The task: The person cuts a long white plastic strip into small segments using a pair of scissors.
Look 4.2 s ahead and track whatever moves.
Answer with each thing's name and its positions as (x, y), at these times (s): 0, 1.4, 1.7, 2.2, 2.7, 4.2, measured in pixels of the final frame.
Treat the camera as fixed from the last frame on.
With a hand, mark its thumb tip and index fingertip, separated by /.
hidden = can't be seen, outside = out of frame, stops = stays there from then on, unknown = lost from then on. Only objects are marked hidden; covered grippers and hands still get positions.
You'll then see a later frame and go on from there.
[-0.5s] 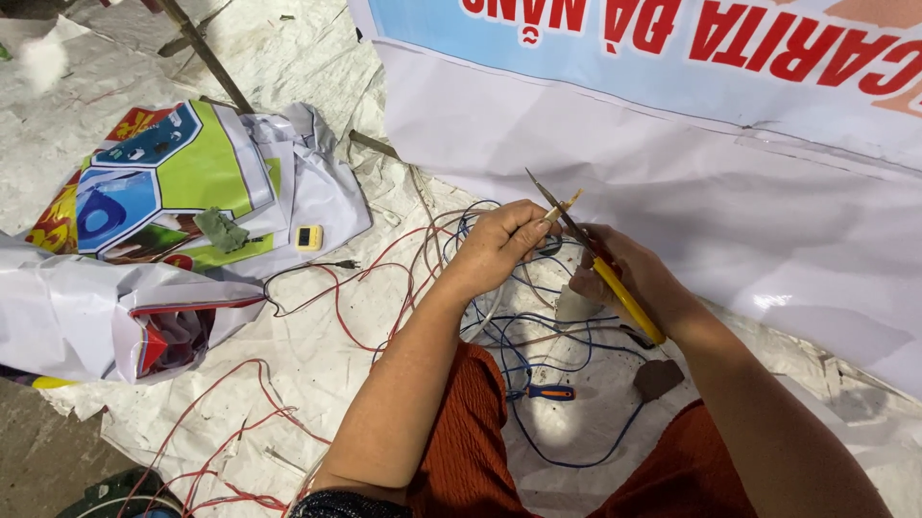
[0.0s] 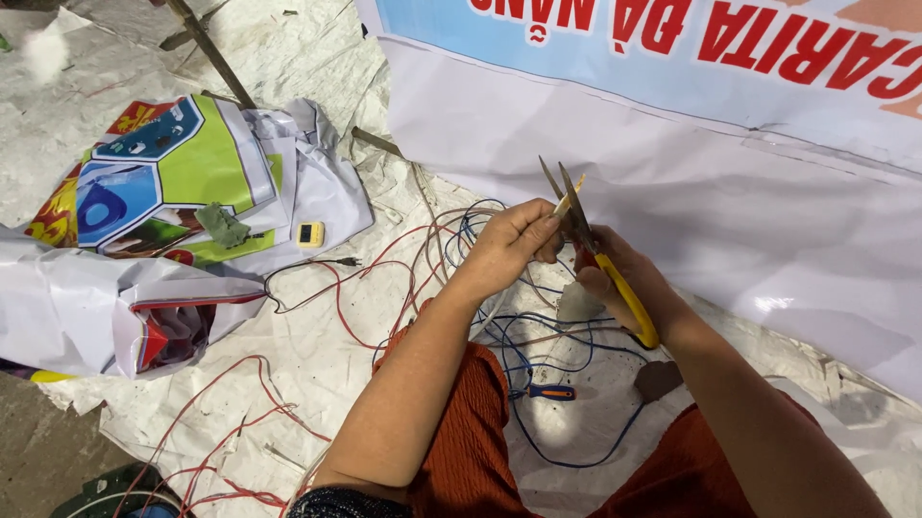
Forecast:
yellow-handled scissors: (598, 253) (618, 287) (624, 295) (633, 298) (637, 308) (575, 426)
white plastic strip (cable): (563, 204) (587, 233) (585, 242) (604, 253) (583, 245) (318, 368)
left hand: (556, 219)/(565, 237) (587, 249)/(594, 257) (576, 252)/(583, 272) (587, 254)/(589, 276) (568, 241)/(571, 263) (348, 368)/(333, 373)
right hand: (573, 270)/(574, 237) (583, 298)/(598, 268) (594, 303)/(607, 278) (587, 320)/(607, 253) (614, 314)/(617, 296) (575, 450)/(588, 416)

